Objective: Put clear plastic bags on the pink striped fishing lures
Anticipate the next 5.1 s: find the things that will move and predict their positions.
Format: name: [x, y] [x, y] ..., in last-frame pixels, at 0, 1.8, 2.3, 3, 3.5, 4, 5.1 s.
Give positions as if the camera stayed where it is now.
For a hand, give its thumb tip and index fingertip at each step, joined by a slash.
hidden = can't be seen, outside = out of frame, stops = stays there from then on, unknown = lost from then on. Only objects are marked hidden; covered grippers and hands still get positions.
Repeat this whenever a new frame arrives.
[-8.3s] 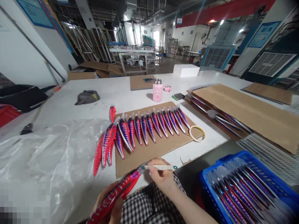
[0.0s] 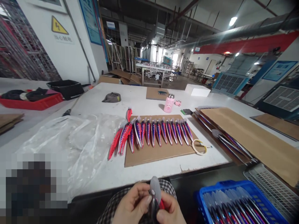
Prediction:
pink striped fishing lure: [155, 202] [157, 209] [157, 211] [158, 209] [157, 210] [162, 216] [157, 217]
right hand: [161, 220]/[146, 200] [162, 222]/[149, 212] outside [159, 213]/[149, 196] [155, 209]/[148, 201] [156, 194]/[150, 211] [149, 211]/[145, 194]

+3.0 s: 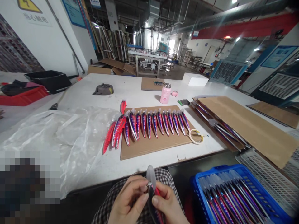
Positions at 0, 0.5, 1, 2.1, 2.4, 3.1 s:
pink striped fishing lure: [154, 199] [154, 199] [158, 204] [154, 205] stops
left hand: [145, 193]/[147, 185] [144, 188]/[147, 185] [147, 191]/[150, 189] [143, 190]/[144, 187] [143, 189]/[145, 187] [143, 190]/[143, 190]
right hand: [155, 204]/[145, 187] [151, 199]/[144, 192] [152, 185]/[147, 201] [145, 201]/[141, 185] [145, 200]/[142, 185] [144, 203]/[140, 189]

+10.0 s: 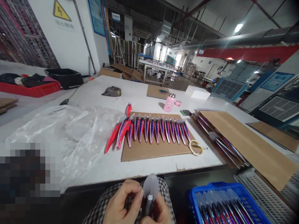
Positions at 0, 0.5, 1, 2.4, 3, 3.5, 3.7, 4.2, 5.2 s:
pink striped fishing lure: [149, 202] [149, 203] [148, 205] [150, 210] [147, 209] [148, 211] [148, 211] [148, 212] [147, 213]
right hand: outside/[143, 189] outside/[145, 190] outside/[146, 190] [147, 190]/[143, 210] [143, 206]/[136, 191] [140, 213]/[137, 193] [142, 213]/[138, 193] [140, 214]/[137, 195] [138, 218]/[134, 199]

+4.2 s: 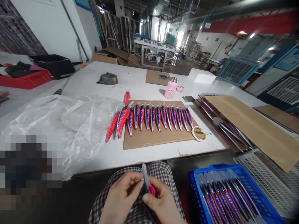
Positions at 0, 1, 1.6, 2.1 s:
left hand: [141, 182]/[143, 181] [141, 185]/[143, 187] [139, 184]/[139, 192] [138, 182]/[139, 183]
right hand: [143, 199]/[140, 180] [142, 202]/[137, 184] [140, 205]/[136, 187] [138, 203]/[135, 184]

